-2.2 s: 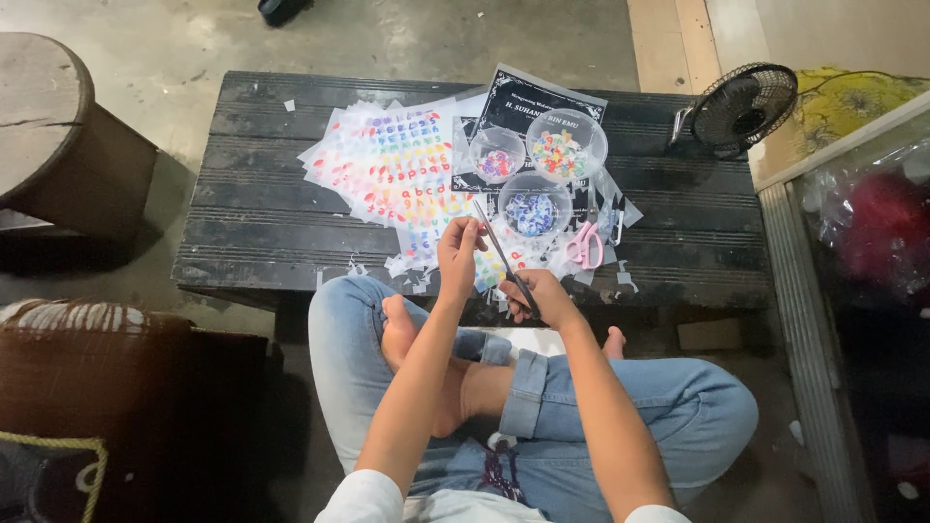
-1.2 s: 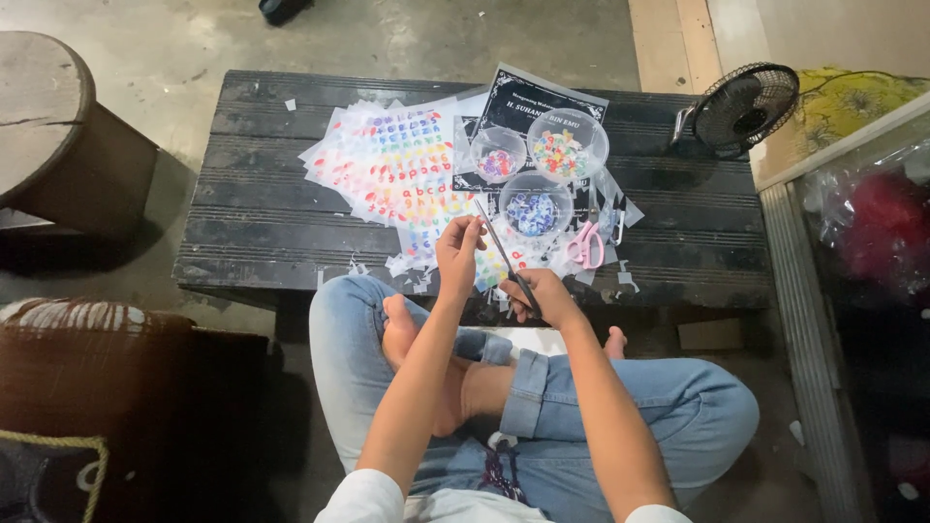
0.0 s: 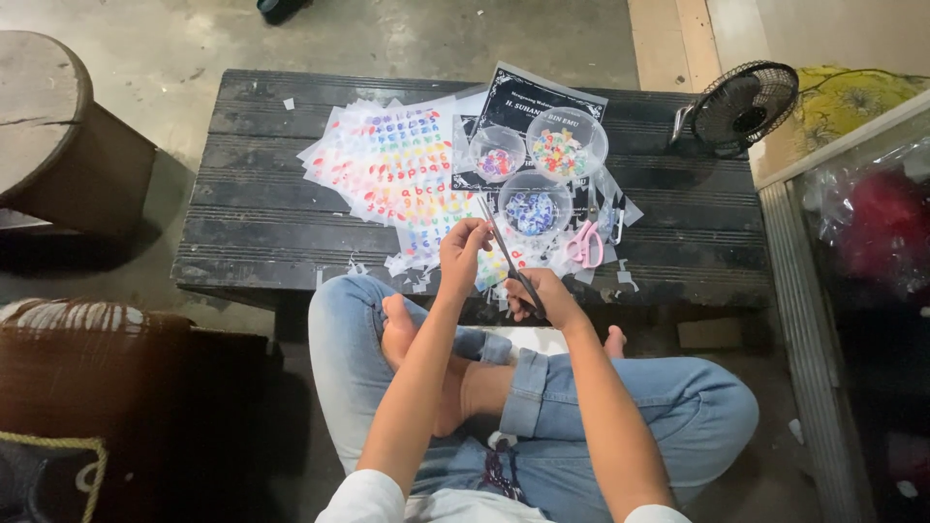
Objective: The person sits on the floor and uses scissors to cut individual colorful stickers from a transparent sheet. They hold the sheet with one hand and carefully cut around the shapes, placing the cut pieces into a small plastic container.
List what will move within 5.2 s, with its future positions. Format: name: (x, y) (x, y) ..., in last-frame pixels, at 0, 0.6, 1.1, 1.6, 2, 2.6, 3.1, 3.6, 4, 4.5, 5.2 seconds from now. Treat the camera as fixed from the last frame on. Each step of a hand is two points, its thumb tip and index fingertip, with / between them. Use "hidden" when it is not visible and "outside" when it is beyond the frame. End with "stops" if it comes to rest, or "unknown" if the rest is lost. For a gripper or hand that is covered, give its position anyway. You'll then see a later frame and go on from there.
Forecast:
large black-handled scissors: (511, 263) (513, 263) (516, 262) (516, 261) (515, 261) (528, 251) (567, 239) (579, 234) (618, 179) (632, 174) (607, 200)
tiny red sticker cutout: (488, 228) (490, 229) (493, 226) (493, 223) (494, 224) (498, 224) (526, 252) (542, 247) (578, 190) hidden hidden
left hand: (486, 225)/(491, 232) (487, 227)/(492, 232) (488, 228)/(493, 230) (492, 227)/(493, 231) (490, 226)/(492, 229) (495, 228)/(499, 231) (524, 255)/(522, 256) (519, 266)/(518, 269) (524, 291)/(522, 289) (524, 297)/(523, 295) (495, 275)/(490, 244)
right hand: (503, 281)/(514, 298) (506, 281)/(523, 301) (509, 282)/(526, 300) (506, 281)/(522, 300) (504, 281)/(522, 300) (511, 265)/(522, 286) (531, 262)/(543, 259) (545, 245)/(557, 246) (583, 192)/(593, 194) (596, 184)/(602, 190) (572, 225)/(582, 232)

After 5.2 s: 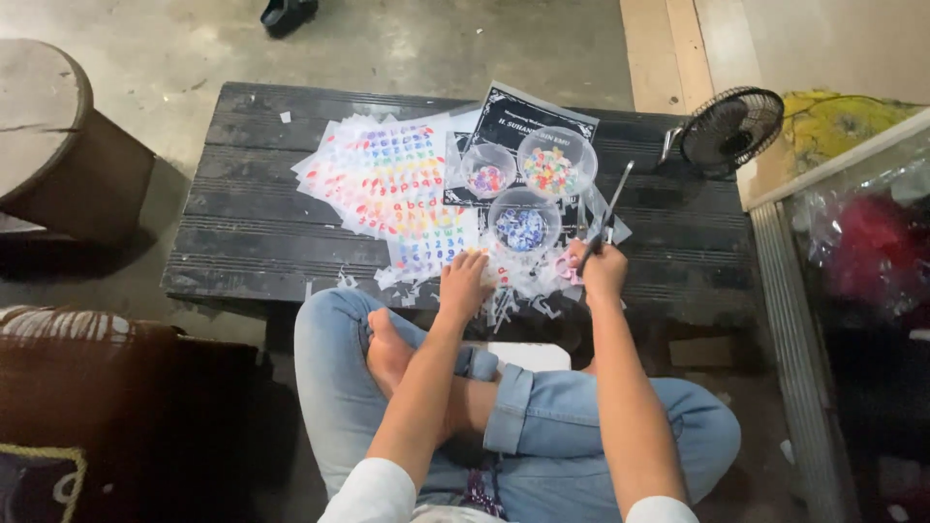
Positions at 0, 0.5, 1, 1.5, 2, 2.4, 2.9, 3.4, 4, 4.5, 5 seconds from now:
large black-handled scissors: (604, 221) (564, 251) (559, 249) (559, 246) (590, 247) (584, 246) (580, 248) (579, 245) (554, 260) (541, 260) (530, 271)
partly cut transparent alphabet sticker sheet: (484, 266) (499, 268) (509, 266) (525, 263) (534, 258) (541, 256) (531, 251) (526, 251) (493, 213) (466, 212) (481, 224)
left hand: (490, 290)/(487, 258) (496, 271)/(481, 243) (509, 273)/(503, 245) (517, 295)/(528, 254) (521, 285)/(498, 235) (513, 272)/(527, 268) (518, 275)/(517, 259) (508, 270)/(482, 232) (470, 222)/(473, 213) (445, 224)/(447, 213) (461, 240)/(462, 229)
right hand: (569, 244)/(579, 251) (521, 267)/(538, 268) (524, 272)/(536, 269) (523, 265)/(535, 278) (543, 261)/(553, 271) (537, 266)/(544, 279) (536, 272)/(557, 278) (535, 266)/(544, 274) (528, 271)/(535, 283) (539, 303)/(557, 291) (534, 288)/(550, 262)

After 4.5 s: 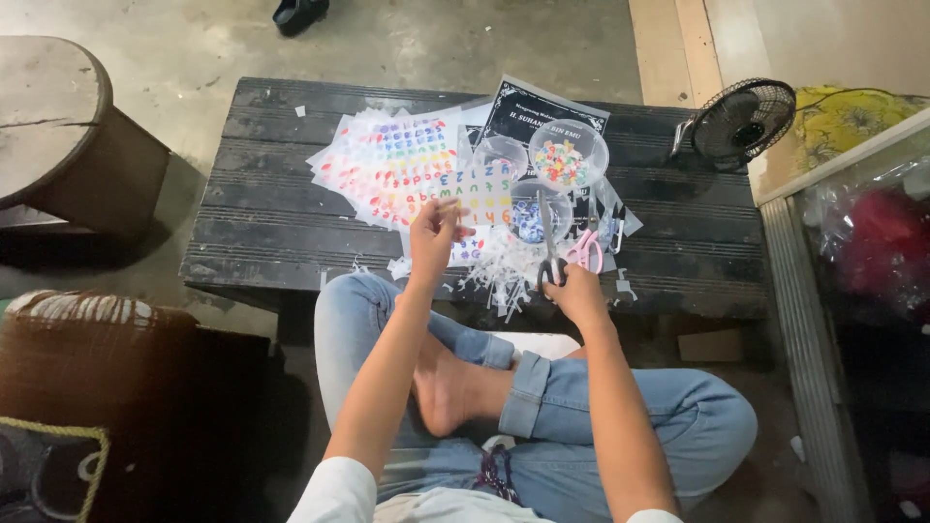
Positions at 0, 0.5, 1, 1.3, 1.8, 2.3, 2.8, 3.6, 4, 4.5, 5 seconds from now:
large black-handled scissors: (549, 247) (538, 257) (543, 256) (509, 265) (520, 255) (517, 255) (516, 255) (552, 244) (572, 239) (582, 244) (546, 258)
partly cut transparent alphabet sticker sheet: (474, 198) (489, 210) (478, 203) (468, 184) (487, 207) (485, 208) (484, 206) (514, 230) (522, 244) (529, 238) (523, 251)
left hand: (453, 211)/(455, 200) (469, 227)/(470, 216) (460, 221)/(459, 213) (449, 203)/(443, 192) (472, 221)/(465, 209) (470, 219)/(463, 207) (468, 219)/(461, 207) (481, 230)/(482, 224) (488, 238)/(492, 214) (490, 244)/(493, 207) (497, 245)/(497, 216)
right hand: (548, 289)/(566, 277) (542, 273)/(558, 248) (525, 267)/(526, 265) (494, 294)/(503, 262) (507, 277)/(510, 263) (505, 279)/(508, 263) (506, 279)/(509, 263) (523, 266)/(534, 248) (538, 263)/(553, 255) (559, 264)/(560, 249) (521, 270)/(535, 275)

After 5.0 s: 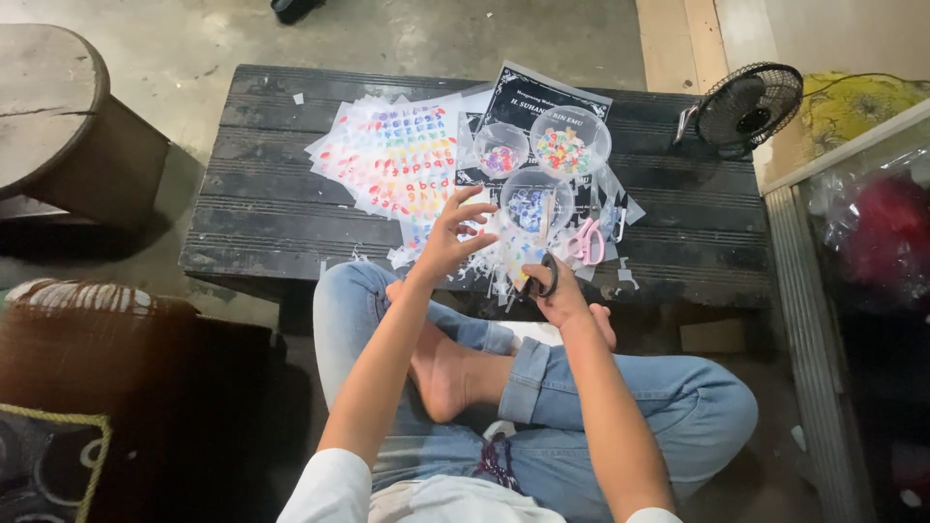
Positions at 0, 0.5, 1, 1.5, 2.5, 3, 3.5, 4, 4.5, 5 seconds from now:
large black-handled scissors: (546, 250) (586, 226) (596, 229) (502, 259) (511, 255) stops
partly cut transparent alphabet sticker sheet: (523, 243) (529, 240) (529, 242) (465, 178) (486, 191) stops
left hand: (496, 237)/(496, 208) (497, 245)/(500, 216) (500, 257)/(499, 251) (472, 219)/(460, 199) (485, 230)/(479, 212) (483, 230)/(480, 210) (483, 230)/(478, 210) (484, 228)/(479, 209) (473, 212)/(467, 201) (474, 214)/(466, 205)
right hand: (521, 262)/(535, 268) (546, 251)/(571, 232) (566, 241)/(580, 233) (494, 289)/(497, 272) (503, 277)/(503, 265) (506, 277)/(507, 264) (508, 277)/(509, 268) (511, 281)/(511, 267) stops

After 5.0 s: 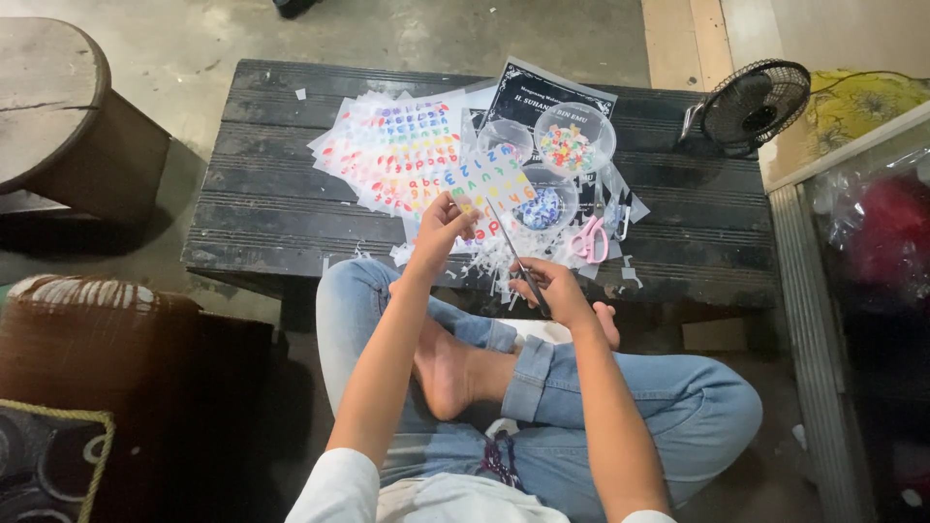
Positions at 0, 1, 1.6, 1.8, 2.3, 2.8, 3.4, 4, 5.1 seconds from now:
large black-handled scissors: (513, 256) (512, 258) (512, 259) (510, 259) (512, 260) (511, 260) (522, 259) (525, 263) (572, 234)
partly cut transparent alphabet sticker sheet: (488, 192) (482, 191) (483, 190) (482, 192) (484, 197) (485, 197) (472, 190) (498, 238) (530, 238)
left hand: (477, 213)/(468, 204) (473, 208)/(463, 201) (473, 207)/(463, 201) (473, 208)/(463, 202) (475, 211)/(466, 206) (475, 211)/(465, 207) (458, 202)/(448, 187) (493, 236)/(489, 200) (510, 251)/(515, 232)
right hand: (513, 286)/(513, 269) (512, 288)/(511, 273) (512, 290)/(512, 276) (508, 292)/(511, 276) (509, 289)/(511, 275) (509, 291)/(510, 277) (508, 285)/(517, 258) (537, 261)/(530, 243) (534, 257)/(554, 242)

